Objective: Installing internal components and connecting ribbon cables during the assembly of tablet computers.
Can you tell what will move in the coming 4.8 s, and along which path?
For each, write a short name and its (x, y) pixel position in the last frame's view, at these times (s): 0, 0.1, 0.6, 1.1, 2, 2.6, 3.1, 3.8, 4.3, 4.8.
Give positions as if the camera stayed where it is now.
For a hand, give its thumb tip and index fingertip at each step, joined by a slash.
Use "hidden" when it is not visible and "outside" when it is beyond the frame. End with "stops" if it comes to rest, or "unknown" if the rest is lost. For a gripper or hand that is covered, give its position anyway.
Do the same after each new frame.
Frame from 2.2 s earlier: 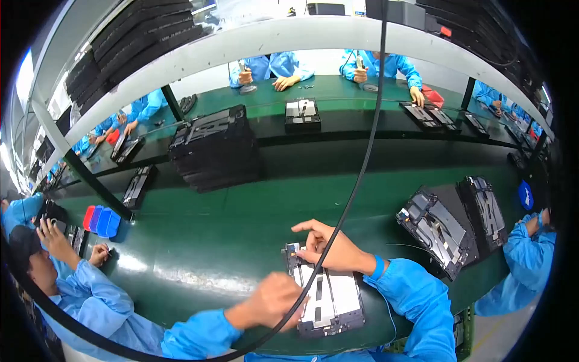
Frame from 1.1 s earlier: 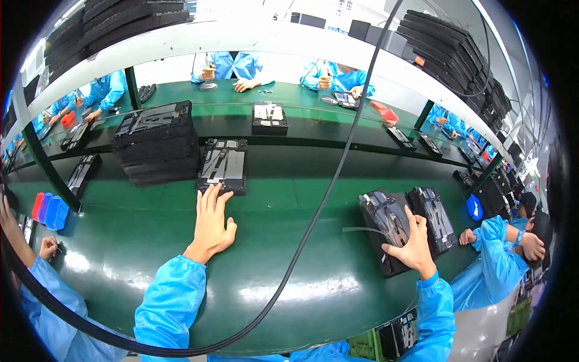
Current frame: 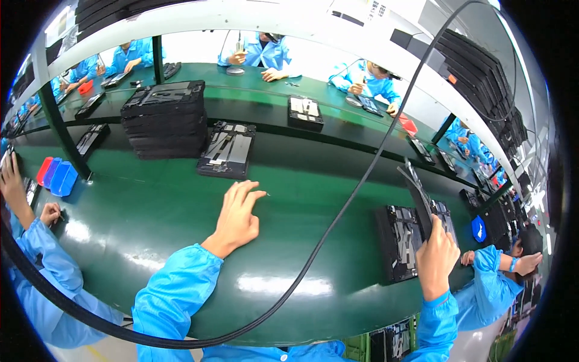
open tablet assembly on black foam pad: (419, 201) (398, 203) (295, 253) (289, 273) (290, 298) stops
left hand: (248, 215)/(261, 193) (256, 224)/(267, 199) (261, 239)/(244, 208) (268, 237)/(263, 210) (255, 284)/(277, 247) (254, 290)/(278, 245) (255, 290)/(283, 246) (255, 282)/(289, 246) (252, 283)/(261, 267) (254, 293)/(259, 282)
right hand: (431, 243)/(434, 217) (413, 247)/(417, 213) (290, 277)/(294, 242) (310, 254)/(316, 226) (286, 267)/(285, 254) (284, 273)/(281, 265) (282, 272)/(282, 268) (283, 285)/(287, 279) (282, 287)/(287, 282) (280, 288)/(284, 283)

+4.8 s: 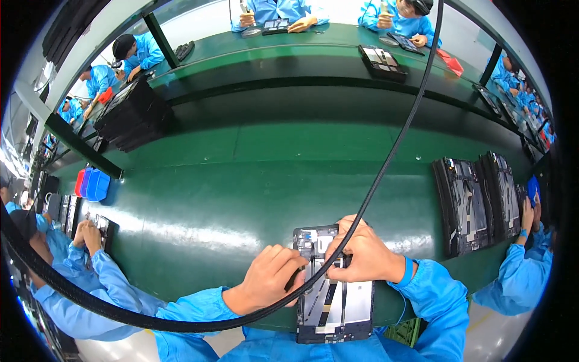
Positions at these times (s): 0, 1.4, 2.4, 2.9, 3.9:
left hand: (300, 274)/(304, 262) (335, 296)/(358, 272) (346, 297)/(357, 278) (349, 294)/(360, 272) (353, 295)/(357, 273)
right hand: (329, 267)/(332, 262) (364, 261)/(372, 259) (358, 252)/(364, 248) (353, 251)/(354, 243) (369, 263)/(355, 221)

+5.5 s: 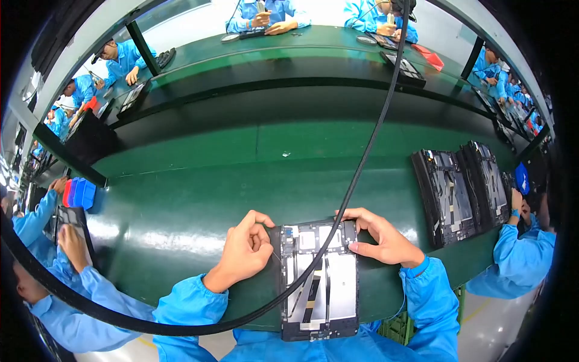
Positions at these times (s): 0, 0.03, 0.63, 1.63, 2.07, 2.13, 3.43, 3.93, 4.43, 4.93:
left hand: (266, 244)/(269, 227) (266, 244)/(270, 227) (318, 272)/(334, 257) (315, 276)/(335, 258) (316, 283)/(336, 260) (316, 282)/(337, 260) (318, 274)/(337, 258) (319, 268)/(343, 257) (284, 233)/(302, 227) (279, 243)/(280, 228)
right hand: (350, 250)/(337, 215) (350, 250)/(337, 215) (343, 245)/(335, 220) (339, 250)/(331, 224) (340, 254)/(334, 229) (340, 255)/(334, 230) (348, 261)/(334, 220) (354, 258)/(332, 218) (356, 256)/(339, 220) (330, 250)/(319, 240)

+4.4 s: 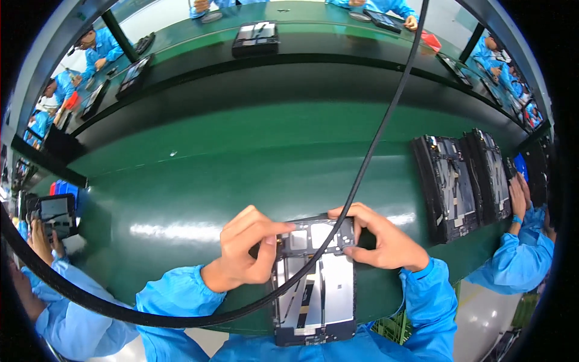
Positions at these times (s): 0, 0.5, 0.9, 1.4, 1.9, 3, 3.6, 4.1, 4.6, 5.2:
open tablet assembly on black foam pad: (314, 281) (210, 321) (202, 323) (219, 317) (177, 319) (253, 279) (266, 283) (282, 286) (304, 281) (273, 269)
left hand: (268, 233)/(288, 225) (265, 240)/(265, 225) (265, 244)/(265, 224) (263, 235)/(259, 219) (249, 268)/(248, 259) (270, 320)/(267, 315) (262, 297)/(269, 291) (264, 293)/(269, 286) (266, 286)/(268, 280) (269, 280)/(272, 268)
right hand: (349, 254)/(331, 214) (321, 249)/(309, 240) (278, 257)/(270, 240) (274, 262)/(275, 248) (288, 290)/(287, 286) (298, 265)/(292, 260) (289, 265)/(290, 257) (281, 259)/(284, 254) (276, 251)/(283, 245) (278, 254)/(280, 246)

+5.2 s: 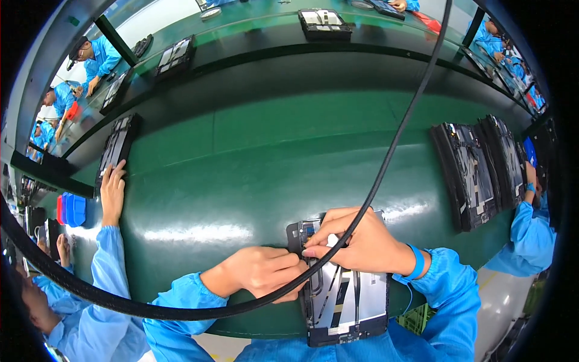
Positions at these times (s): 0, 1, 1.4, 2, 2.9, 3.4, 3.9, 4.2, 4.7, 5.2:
open tablet assembly on black foam pad: (342, 280) (343, 281) (345, 286) (274, 133) (88, 262) stops
open tablet assembly on black foam pad: (470, 174) (470, 174) (470, 174) (470, 174) (466, 165) (343, 247) (351, 266) (352, 277) stops
left hand: (299, 280)/(303, 269) (297, 273)/(307, 255) (311, 319)/(332, 308) (277, 185)/(293, 175) (270, 191)/(286, 176) (298, 222)/(305, 188) (305, 245)/(323, 200) (311, 261)/(332, 213) (313, 266)/(337, 212) unknown
right hand: (310, 253)/(311, 245) (311, 247)/(319, 241) (347, 231)/(345, 198) (457, 223)/(480, 197) (473, 219)/(481, 194) (335, 309)/(317, 285) (361, 235)/(338, 199) (351, 230)/(340, 207) (351, 238)/(351, 230) (349, 239)/(354, 234)

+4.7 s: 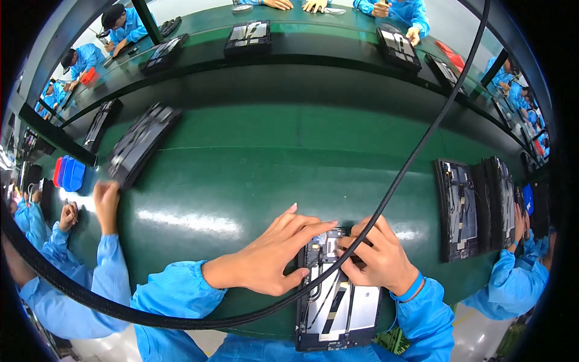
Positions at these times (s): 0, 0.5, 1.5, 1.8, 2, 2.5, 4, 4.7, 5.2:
right hand: (343, 251)/(344, 243) (341, 252)/(346, 248) (326, 258)/(348, 265) (326, 259)/(348, 266) (327, 261)/(348, 268) (333, 264)/(354, 268) (352, 268)/(361, 269) (371, 257)/(381, 257) (373, 261)/(385, 259)

